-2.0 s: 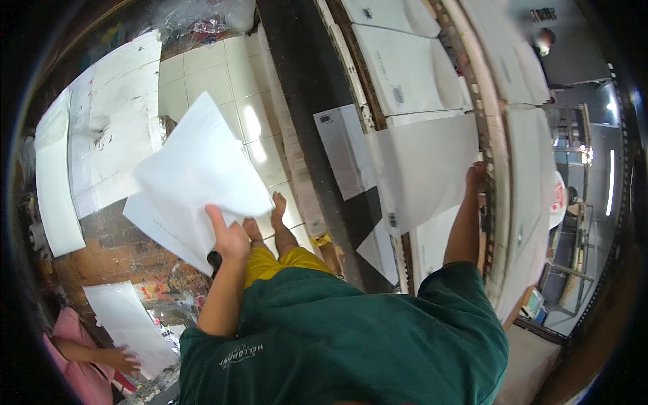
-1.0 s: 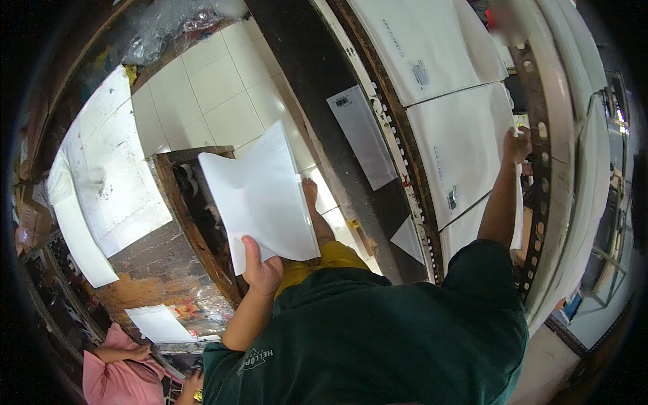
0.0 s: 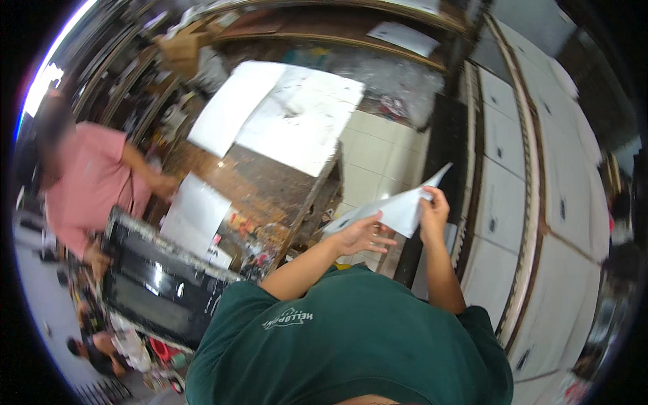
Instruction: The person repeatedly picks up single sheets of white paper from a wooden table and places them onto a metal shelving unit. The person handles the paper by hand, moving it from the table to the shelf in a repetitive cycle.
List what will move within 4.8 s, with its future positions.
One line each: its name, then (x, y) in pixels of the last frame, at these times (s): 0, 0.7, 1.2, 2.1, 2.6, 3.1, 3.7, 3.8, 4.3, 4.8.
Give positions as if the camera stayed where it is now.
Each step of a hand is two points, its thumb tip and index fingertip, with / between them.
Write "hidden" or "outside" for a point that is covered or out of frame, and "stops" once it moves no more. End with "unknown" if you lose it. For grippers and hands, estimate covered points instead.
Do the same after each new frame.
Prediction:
white printed sheet: (395, 211) (423, 204) (420, 206) (494, 227) (516, 236) (511, 223) (505, 215) (504, 213) (507, 190) (507, 190)
white printed sheet: (195, 215) (195, 215) (199, 203) (368, 99) (388, 114) (401, 105) (405, 93) (408, 87) (415, 63) (437, 78)
left hand: (378, 213)/(391, 222) (298, 207)/(319, 211) (223, 179)/(232, 176) (337, 137)/(343, 137) (360, 140)/(365, 139) (366, 132)/(375, 128) (365, 126)/(373, 126) (367, 123)/(377, 124) (410, 126)/(416, 131) (313, 147)/(330, 150)
right hand: (421, 201)/(423, 190) (436, 202)/(438, 185) (438, 205)/(438, 187) (543, 240)/(547, 236) (549, 240)/(554, 240) (515, 209)/(528, 215) unknown

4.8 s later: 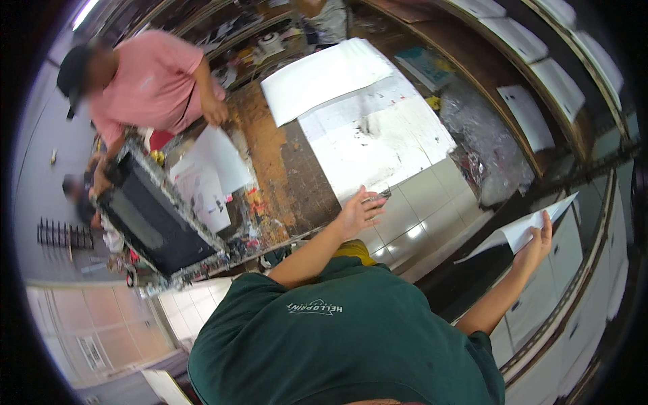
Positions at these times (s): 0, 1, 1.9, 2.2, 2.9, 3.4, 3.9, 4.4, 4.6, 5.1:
white printed sheet: (518, 231) (493, 226) (504, 331) (504, 333) (535, 292) stops
white printed sheet: (218, 162) (369, 122) (498, 154) (502, 156) (548, 154) (544, 150) (547, 159) (556, 267) (556, 280) (563, 259)
left hand: (361, 187)/(377, 196) (361, 97)/(361, 97) (484, 138)/(487, 146) (490, 141)/(496, 152) (499, 157)/(499, 166) (440, 164)/(441, 174) (447, 142)/(441, 136) (428, 144)/(416, 127) stops
right hand: (532, 229)/(543, 212) (514, 250)/(517, 235) (526, 364)/(531, 361) (528, 363)/(534, 361) (512, 178)/(518, 169) (512, 170)/(514, 160) (551, 214)/(552, 197) (566, 310)/(570, 307) (570, 313)/(573, 311) (561, 272)/(563, 284)

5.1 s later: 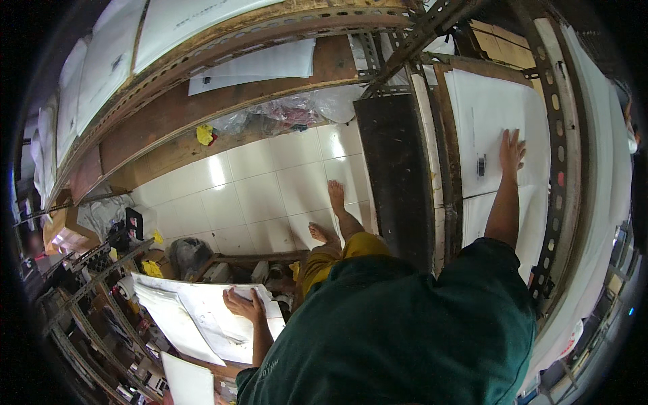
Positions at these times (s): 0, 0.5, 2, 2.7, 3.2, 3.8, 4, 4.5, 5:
white printed sheet: (496, 132) (471, 143) stops
left hand: (252, 289)/(230, 288) (258, 282)/(234, 284) (267, 280)/(241, 282) (264, 278)/(242, 281) (216, 264)/(203, 267) (108, 251)/(98, 246) (186, 208)/(176, 204) (239, 269)/(237, 270) (251, 287)/(245, 299)
right hand: (505, 131)/(519, 130) (339, 82)/(341, 67) (376, 60)/(378, 52) (283, 174)/(276, 166) (220, 1)/outside (285, 148)/(283, 137) (266, 125)/(261, 116) (275, 136)/(271, 130) (264, 139)/(259, 134)

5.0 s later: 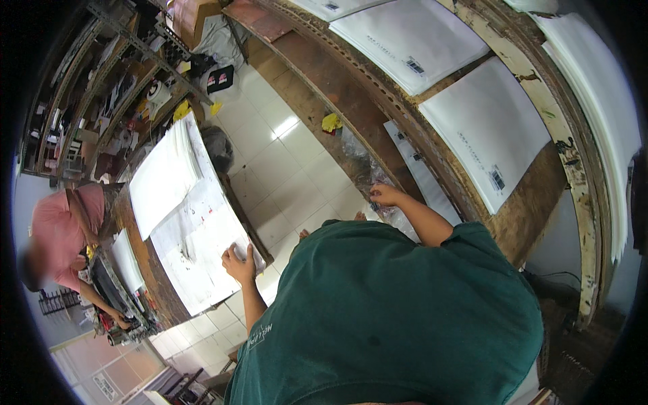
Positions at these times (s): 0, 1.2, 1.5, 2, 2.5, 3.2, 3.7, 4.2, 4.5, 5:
white printed sheet: hidden hidden (123, 265) (123, 265) (123, 265) (123, 265) (127, 234) (141, 181) (161, 134) (271, 204)
left hand: (250, 248)/(234, 245) (243, 241)/(231, 238) (249, 238)/(236, 237) (247, 238)/(236, 238) (222, 235)/(221, 235) (152, 297)/(158, 274) (143, 202)/(154, 199) (160, 159)/(175, 148) (154, 176)/(172, 159) (254, 216)/(271, 204)
right hand: (371, 200)/(371, 192) (475, 168)/(496, 170) (433, 143)/(444, 133) (361, 203)/(362, 193) (366, 174)/(367, 164) (380, 205)/(382, 194) (362, 228)/(368, 216) (378, 271)/(387, 262) (355, 248)/(364, 237) (312, 163)/(308, 169)

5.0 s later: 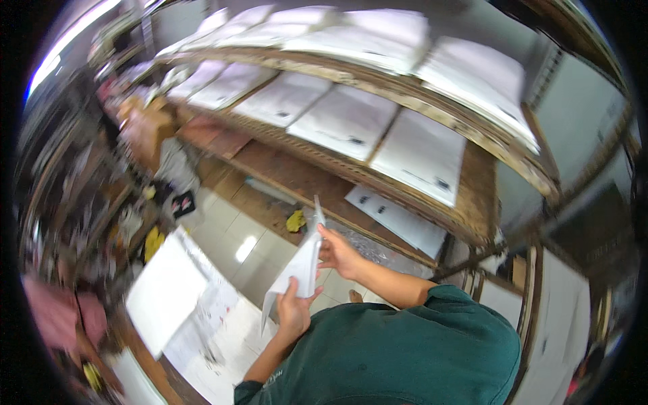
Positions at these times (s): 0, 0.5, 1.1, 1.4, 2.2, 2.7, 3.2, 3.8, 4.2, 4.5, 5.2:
white printed sheet: (299, 268) (321, 235) (297, 218) (308, 227) (315, 226) (320, 229) (331, 232) (340, 238) (329, 244) (324, 250) (313, 255)
left hand: (291, 277)/(299, 268) (305, 271)/(314, 273) (285, 339)/(248, 346) (285, 337)/(249, 344) unknown
right hand: (320, 227)/(315, 237) (333, 205)/(327, 202) (313, 198)/(306, 194) (317, 201)/(312, 201) (323, 206)/(319, 210) (330, 215)/(327, 213) (346, 224)/(343, 221) (354, 230)/(352, 227) (348, 228)/(345, 224) (344, 234)/(339, 229) (333, 237)/(322, 234)

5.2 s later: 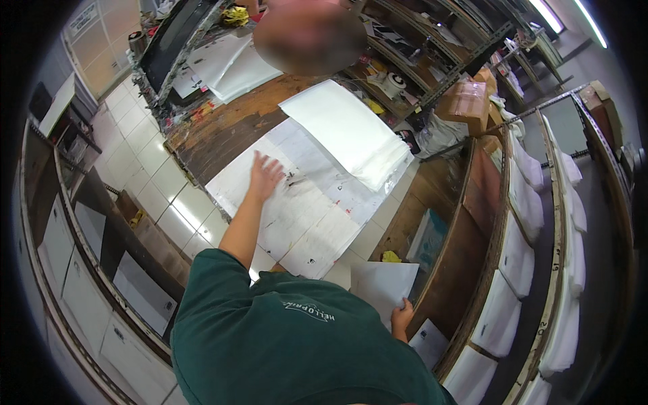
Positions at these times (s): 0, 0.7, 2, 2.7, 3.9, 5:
white printed sheet: (383, 289) (422, 317) outside outside stops
white printed sheet: (225, 63) (257, 98) (384, 205) (442, 246) (433, 300) (541, 255)
white printed sheet: hidden hidden hidden hidden (258, 76) (259, 93)
left hand: (256, 153)/(268, 157) (243, 118)/(242, 123) (361, 193)/(352, 193) (422, 223)/(415, 218) (335, 252)/(329, 257) (240, 142)/(234, 136)
right hand: (401, 308)/(405, 299) (449, 335)/(453, 320) unknown

